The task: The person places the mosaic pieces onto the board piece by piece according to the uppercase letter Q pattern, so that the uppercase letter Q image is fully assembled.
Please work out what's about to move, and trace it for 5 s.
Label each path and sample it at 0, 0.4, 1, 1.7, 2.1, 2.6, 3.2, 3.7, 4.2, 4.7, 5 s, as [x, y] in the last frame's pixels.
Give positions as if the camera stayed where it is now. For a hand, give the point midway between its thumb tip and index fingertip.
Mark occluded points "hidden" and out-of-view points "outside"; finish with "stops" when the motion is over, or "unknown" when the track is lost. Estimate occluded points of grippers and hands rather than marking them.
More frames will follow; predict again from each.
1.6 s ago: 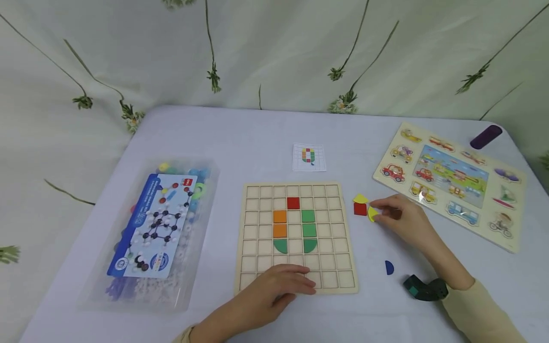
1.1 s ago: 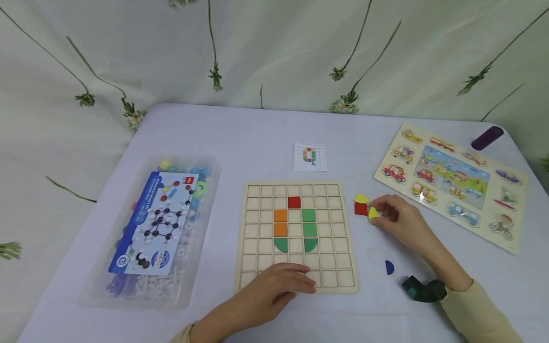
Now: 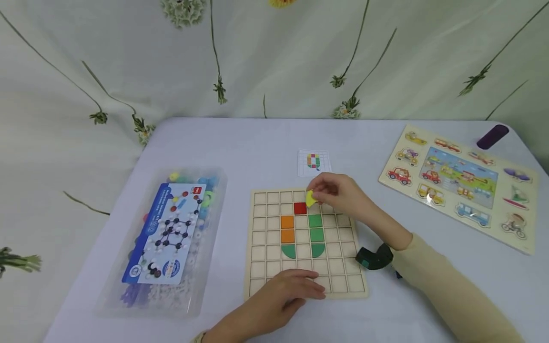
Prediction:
yellow quarter-circle mosaic piece: [311, 198] [286, 206] stops
yellow quarter-circle mosaic piece: [367, 203] [367, 203] [367, 203] [367, 203] [367, 203] [366, 202] [357, 200] [359, 200] [359, 192] [325, 199] [316, 201]
blue semicircle mosaic piece: [398, 274] [398, 274] [398, 274] [398, 274] [398, 274] [394, 269] [388, 265] stops
right hand: [300, 193] [279, 200] [279, 208] [299, 186] [358, 195] [357, 205] [346, 202] [347, 201] [346, 193] [317, 192] [307, 196]

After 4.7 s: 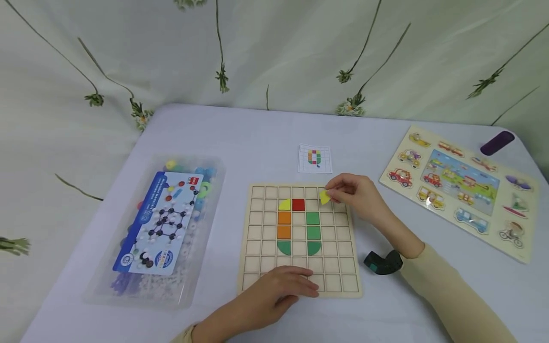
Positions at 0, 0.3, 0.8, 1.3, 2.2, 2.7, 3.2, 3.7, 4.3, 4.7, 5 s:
yellow quarter-circle mosaic piece: [324, 197] [315, 199] [314, 205] stops
red square mosaic piece: hidden hidden hidden hidden [367, 214] [366, 215] [367, 215] [363, 207] [308, 235] [299, 243] [299, 248]
right hand: [316, 190] [306, 193] [300, 197] [299, 201] [359, 212] [356, 214] [358, 214] [356, 206] [303, 230] [294, 240] [292, 244]

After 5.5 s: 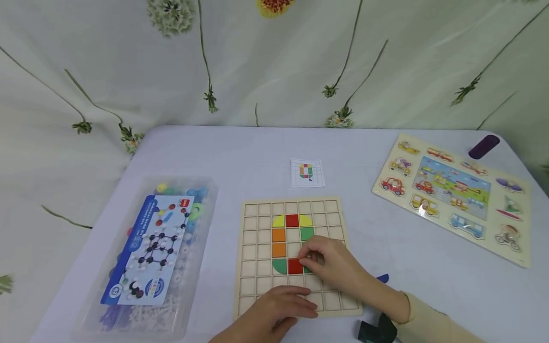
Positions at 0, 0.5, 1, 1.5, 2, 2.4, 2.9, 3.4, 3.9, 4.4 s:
blue semicircle mosaic piece: [383, 278] [383, 278] [383, 278] [382, 278] [382, 275] [375, 267] [326, 272] [315, 277] [311, 278] hidden
right hand: [289, 261] [304, 246] [369, 258] [369, 279] [368, 277] [361, 268] [315, 273] [302, 278] [301, 282] unknown

